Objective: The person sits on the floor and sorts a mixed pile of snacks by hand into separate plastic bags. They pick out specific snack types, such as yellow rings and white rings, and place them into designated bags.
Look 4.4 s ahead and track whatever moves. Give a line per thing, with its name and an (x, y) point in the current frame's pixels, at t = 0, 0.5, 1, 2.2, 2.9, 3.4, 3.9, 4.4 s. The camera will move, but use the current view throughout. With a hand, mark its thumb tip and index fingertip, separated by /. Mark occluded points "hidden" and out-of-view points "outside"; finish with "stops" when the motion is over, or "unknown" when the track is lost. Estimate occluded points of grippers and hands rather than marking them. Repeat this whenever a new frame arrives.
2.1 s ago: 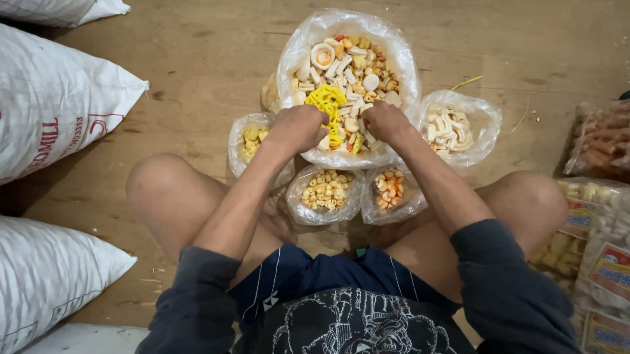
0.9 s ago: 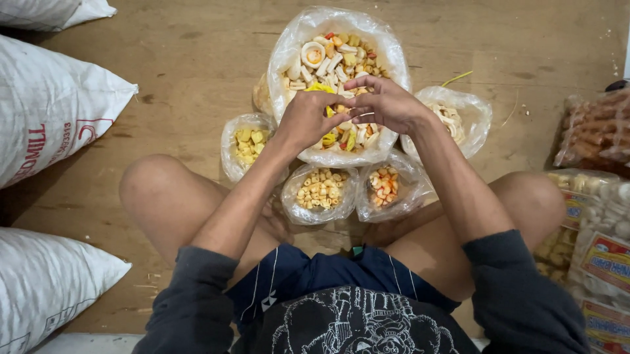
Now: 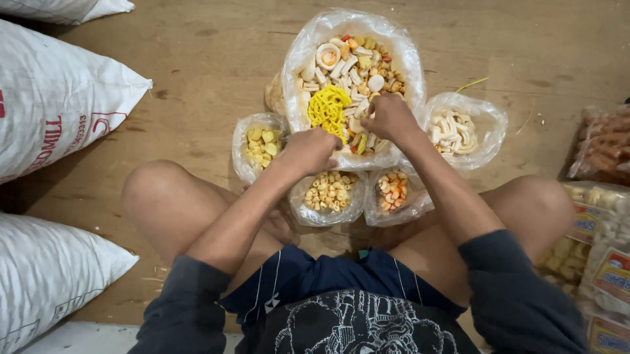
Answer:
left hand: (335, 167)/(337, 155) (344, 186)/(336, 179) (334, 185)/(330, 172) (325, 157)/(322, 151) (351, 161)/(344, 153) (332, 200)/(329, 192) (328, 172)/(325, 161) (330, 159)/(328, 149)
right hand: (363, 124)/(372, 117) (361, 176)/(358, 174) (378, 112)/(372, 102) (372, 111)/(370, 110) (356, 160)/(352, 159) (342, 203)/(337, 195) (352, 184)/(344, 177) (375, 109)/(358, 93)

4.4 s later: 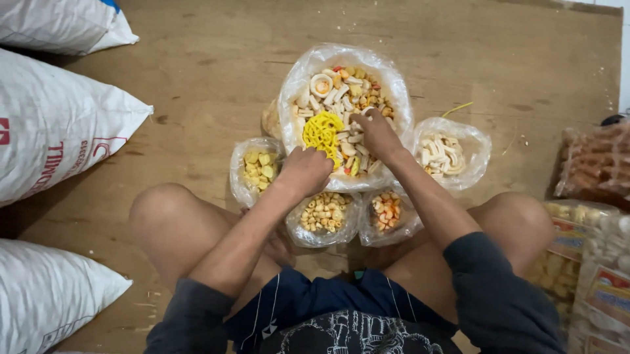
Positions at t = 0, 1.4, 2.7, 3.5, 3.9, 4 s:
left hand: (325, 182)/(323, 173) (336, 165)/(337, 149) (330, 190)/(327, 179) (326, 188)/(323, 178) stops
right hand: (368, 134)/(351, 119) (354, 143)/(349, 138) (370, 150)/(368, 139) (369, 134)/(364, 132) (366, 135)/(364, 129) (364, 138)/(360, 129)

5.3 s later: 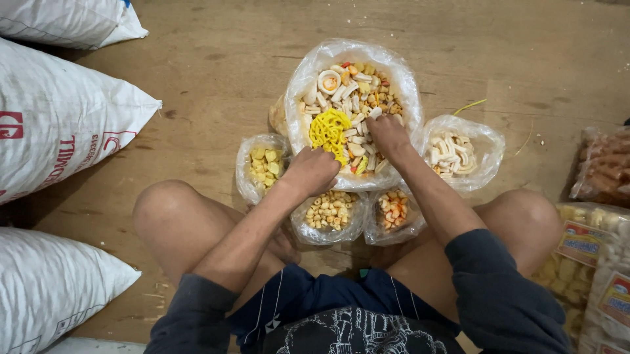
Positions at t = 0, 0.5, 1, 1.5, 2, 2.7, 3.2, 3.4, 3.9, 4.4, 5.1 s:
left hand: (330, 185)/(327, 174) (331, 185)/(328, 174) (331, 185)/(327, 174) (330, 184)/(327, 173) (334, 181)/(330, 171) (352, 189)/(340, 181) (331, 222)/(332, 212) (332, 212)/(333, 205) (322, 182)/(319, 173) (324, 172)/(323, 162) (373, 166)/(371, 158)
right hand: (377, 131)/(373, 130) (376, 131)/(374, 133) (374, 139)/(373, 138) (374, 137)/(375, 139) (372, 142)/(375, 139) (350, 180)/(350, 166) (348, 227)/(345, 213) (342, 229)/(338, 209) (365, 161)/(361, 150) (359, 159)/(362, 145) (392, 175)/(395, 147)

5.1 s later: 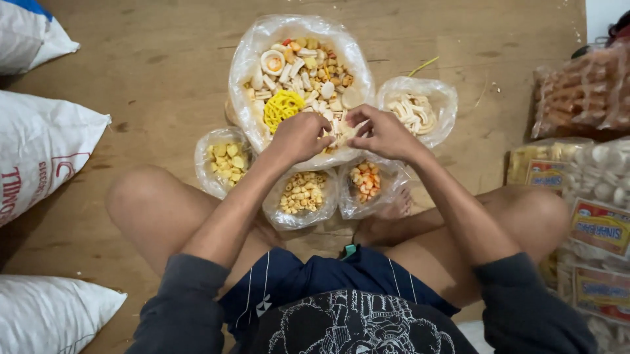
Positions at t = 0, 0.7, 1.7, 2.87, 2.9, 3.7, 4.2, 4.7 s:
left hand: (330, 140)/(328, 133) (296, 129)/(293, 126) (335, 135)/(332, 134) (332, 131)/(326, 128) (338, 132)/(331, 129) (336, 145)/(326, 134) (332, 149)/(323, 137) (333, 141)/(319, 133)
right hand: (349, 145)/(348, 117) (394, 128)/(397, 111) (344, 139)/(338, 123) (362, 132)/(354, 112) (360, 135)/(351, 112) (413, 121)/(414, 106) (388, 127)/(385, 116) (352, 141)/(343, 125)

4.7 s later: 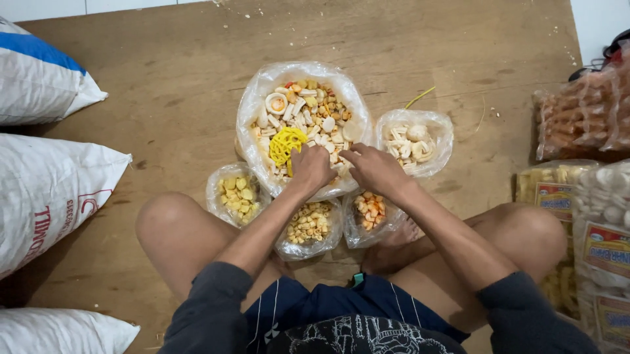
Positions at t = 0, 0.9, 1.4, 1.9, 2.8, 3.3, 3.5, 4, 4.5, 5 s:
white stick snack: hidden (345, 160) (348, 162) (377, 145) hidden hidden hidden hidden hidden hidden
white stick snack: hidden hidden hidden hidden hidden hidden hidden (328, 160) (386, 144) hidden
left hand: (336, 172)/(322, 165) (342, 169)/(334, 161) (346, 171)/(337, 162) (340, 163)/(336, 152) (308, 158)/(305, 155) (307, 158)/(303, 157) (309, 161)/(310, 149) (325, 168)/(322, 159) (330, 162)/(329, 154) (317, 154)/(312, 155)
right hand: (352, 173)/(343, 158) (351, 168)/(349, 157) (351, 169)/(350, 157) (378, 156)/(378, 145) (337, 163)/(335, 152) (334, 162)/(339, 152) (336, 159)/(342, 153) (335, 167)/(332, 153) (387, 149)/(390, 145) (371, 150)/(370, 138)

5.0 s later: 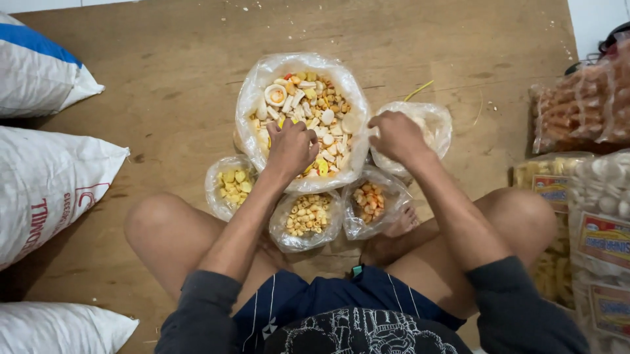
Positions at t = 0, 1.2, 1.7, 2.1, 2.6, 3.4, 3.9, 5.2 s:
left hand: (317, 146)/(312, 147) (322, 157)/(320, 150) (332, 163)/(326, 156) (324, 156)/(321, 151) (309, 150)/(303, 146) (297, 151)/(292, 146) (321, 147)/(320, 139) (334, 154)/(329, 147)
right hand: (370, 142)/(369, 131) (331, 149)/(333, 150) (340, 161)/(341, 153) (400, 140)/(403, 136) (347, 151)/(342, 143) (320, 152)/(325, 134) (341, 136)/(332, 125) (349, 152)/(342, 138)

